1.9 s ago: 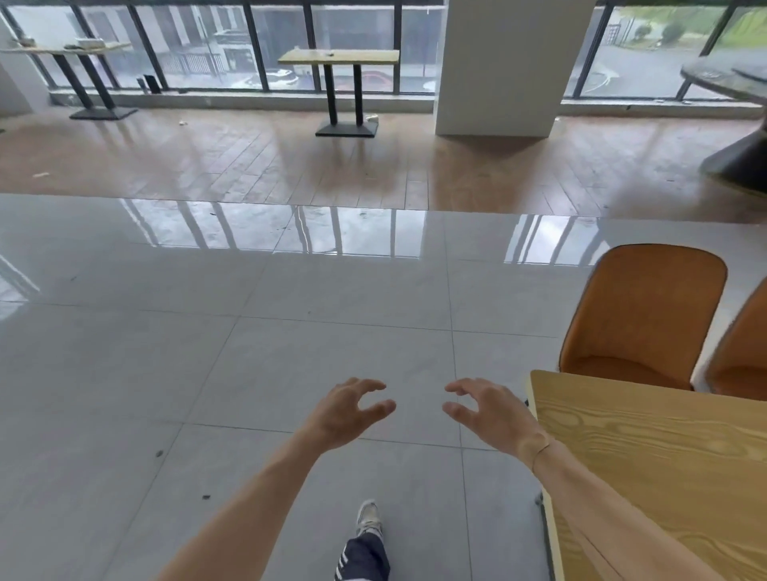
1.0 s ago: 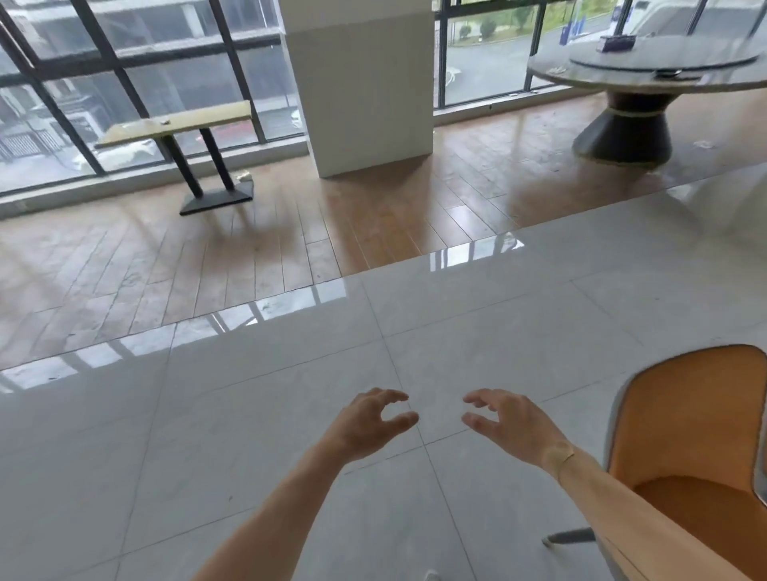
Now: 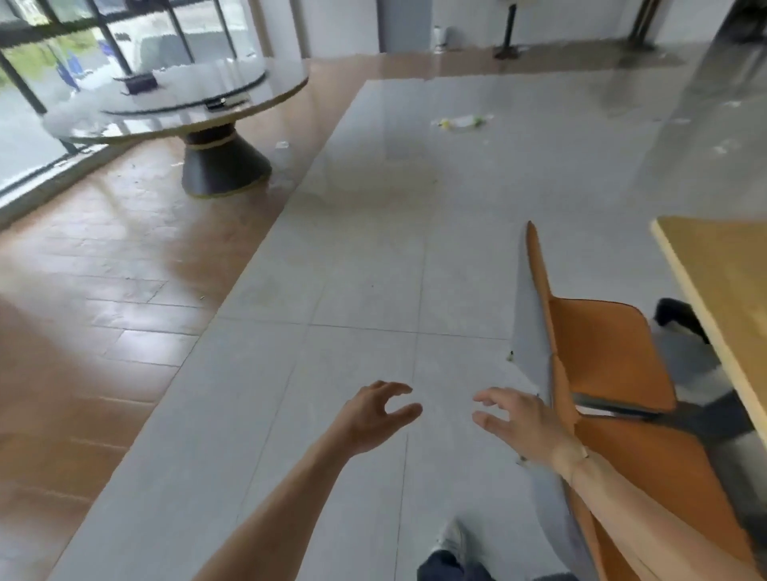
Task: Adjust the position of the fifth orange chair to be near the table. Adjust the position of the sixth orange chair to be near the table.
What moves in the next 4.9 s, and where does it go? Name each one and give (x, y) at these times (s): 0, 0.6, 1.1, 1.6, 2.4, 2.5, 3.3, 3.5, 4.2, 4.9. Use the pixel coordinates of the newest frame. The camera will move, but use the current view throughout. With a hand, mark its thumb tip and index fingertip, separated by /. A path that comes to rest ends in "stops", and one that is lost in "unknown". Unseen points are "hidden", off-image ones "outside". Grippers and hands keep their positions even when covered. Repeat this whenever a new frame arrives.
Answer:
orange chair with grey back: (641, 479) (641, 479) (641, 479) (625, 465) (617, 478) (618, 479) (618, 484) (623, 486) stops
left hand: (419, 406)/(411, 390) (578, 339)/(577, 335) (570, 371)/(581, 380) (552, 398)/(572, 400) (557, 416)/(570, 410) (559, 414)/(573, 409) (564, 411)/(579, 410) (566, 407)/(584, 406) (530, 311)/(540, 309) (507, 228)/(518, 227)
right hand: (473, 411)/(473, 398) (613, 372)/(620, 374) (583, 423)/(577, 430) (554, 432)/(584, 459) (554, 429)/(579, 466) (557, 428)/(581, 465) (558, 426)/(586, 461) (556, 426)/(585, 458) (552, 348)/(557, 357) (523, 255)/(539, 262)

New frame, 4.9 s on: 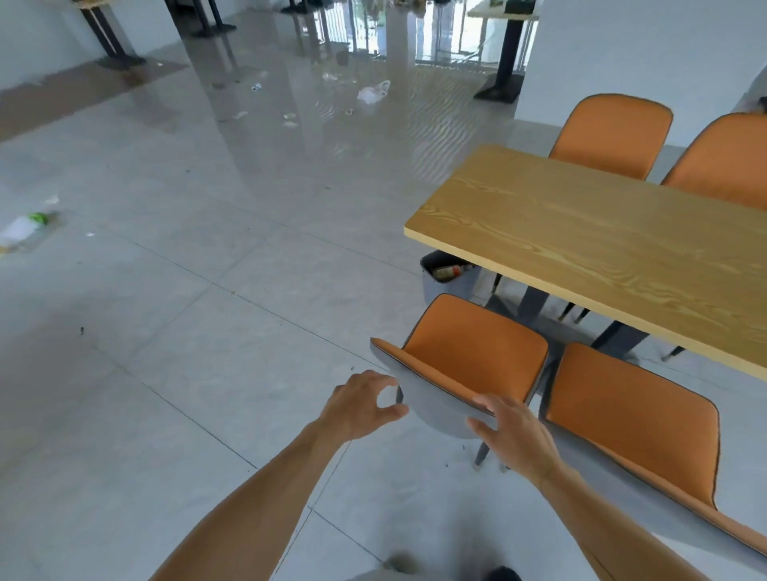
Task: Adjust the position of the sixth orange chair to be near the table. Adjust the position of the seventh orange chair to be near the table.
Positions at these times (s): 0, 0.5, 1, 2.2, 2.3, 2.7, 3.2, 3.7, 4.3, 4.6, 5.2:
orange chair with grey back: (461, 363) (465, 363) (462, 366) (474, 363) (477, 362) (478, 363) (477, 366) (477, 369) (484, 363) stops
left hand: (408, 402)/(395, 376) (431, 387)/(422, 361) (424, 381)/(425, 359) (446, 366)/(445, 351) (449, 366)/(448, 352) (449, 366)/(449, 352) (445, 372)/(443, 358) (445, 372)/(440, 355) (421, 343)/(412, 339) (345, 282)/(341, 289) (276, 181)/(283, 189)
right hand: (467, 415)/(474, 396) (452, 403)/(469, 388) (438, 388)/(463, 387) (461, 374)/(486, 382) (466, 375)/(490, 382) (467, 372)/(490, 383) (461, 381)/(486, 395) (460, 381)/(486, 390) (445, 356)/(456, 370) (385, 299)/(394, 305) (321, 185)/(330, 185)

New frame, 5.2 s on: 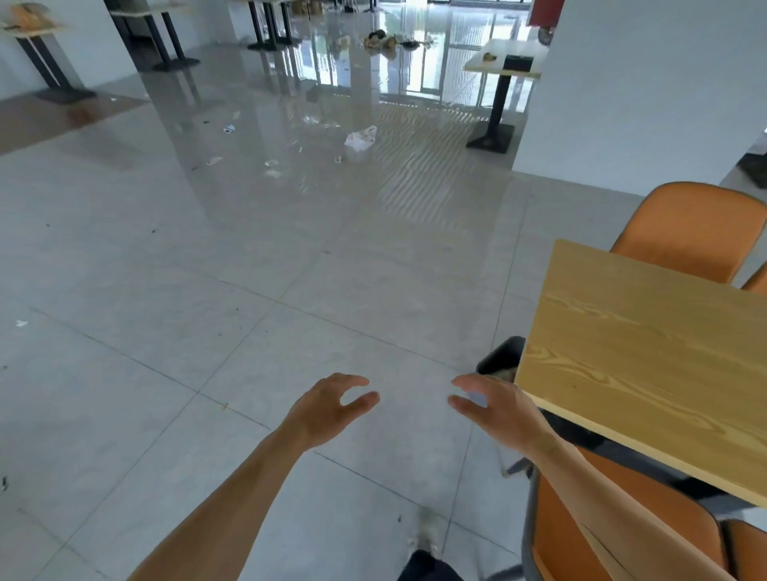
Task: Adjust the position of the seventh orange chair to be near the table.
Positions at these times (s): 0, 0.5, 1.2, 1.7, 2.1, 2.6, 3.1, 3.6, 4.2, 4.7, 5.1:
orange chair with grey back: (689, 231) (689, 231) (689, 231) (689, 231) (689, 231) (689, 231) (689, 231) (689, 231) (695, 250) (686, 264) (677, 275)
left hand: (376, 388)/(369, 376) (402, 244)/(395, 249) (455, 159)/(451, 170) (525, 129)/(521, 142) (578, 112)/(574, 124) (640, 112)/(639, 121) (731, 136)/(735, 145) (766, 172)/outside (733, 191)/(734, 217) (730, 195)/(734, 220) (732, 199)/(736, 223)
right hand: (450, 390)/(451, 375) (442, 257)/(443, 257) (487, 166)/(489, 170) (552, 147)/(554, 151) (601, 128)/(604, 134) (659, 125)/(664, 131) (732, 153)/(739, 162) (736, 182)/(740, 195) (713, 180)/(691, 202) (712, 187)/(687, 202) (712, 191)/(686, 207)

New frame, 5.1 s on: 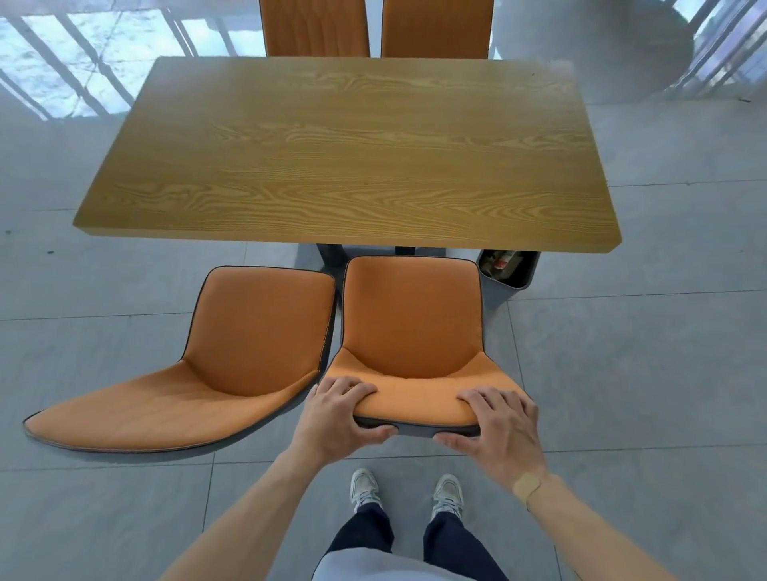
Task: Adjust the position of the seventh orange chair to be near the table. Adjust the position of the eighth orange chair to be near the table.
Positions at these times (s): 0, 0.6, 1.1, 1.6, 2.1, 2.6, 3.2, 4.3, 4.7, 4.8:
orange chair with grey back: (412, 341) (417, 337) stops
orange chair with grey back: (236, 359) (236, 359) (236, 359) (236, 359) (236, 359) (244, 343) (243, 353) (238, 343) (247, 336) (249, 334)
left hand: (393, 426)/(374, 386) (402, 420)/(380, 381) (381, 430)/(356, 392) (175, 517)/(171, 486) (15, 556)/(26, 519) (73, 458)/(65, 415) (83, 452)/(110, 410) (75, 435)/(107, 397) (105, 426)/(128, 391) (112, 422)/(132, 390)
right hand: (437, 432)/(461, 402) (446, 425)/(466, 393) (425, 431)/(436, 397) (234, 489)/(241, 450) (105, 512)/(123, 465) (133, 462)/(157, 422) (107, 459)/(182, 421) (96, 447)/(175, 407) (126, 433)/(197, 394) (132, 430)/(202, 390)

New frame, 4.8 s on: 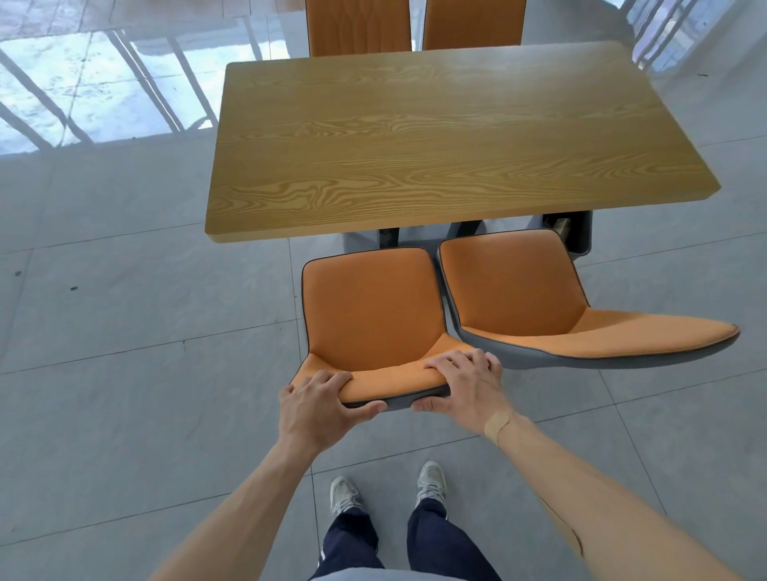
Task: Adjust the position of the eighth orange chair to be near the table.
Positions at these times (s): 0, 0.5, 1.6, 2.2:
left hand: (382, 401)/(352, 377) (390, 400)/(358, 378) (393, 404)/(363, 384) (402, 400)/(369, 379)
right hand: (411, 402)/(425, 364) (420, 400)/(429, 363) (423, 404)/(440, 377) (434, 399)/(443, 366)

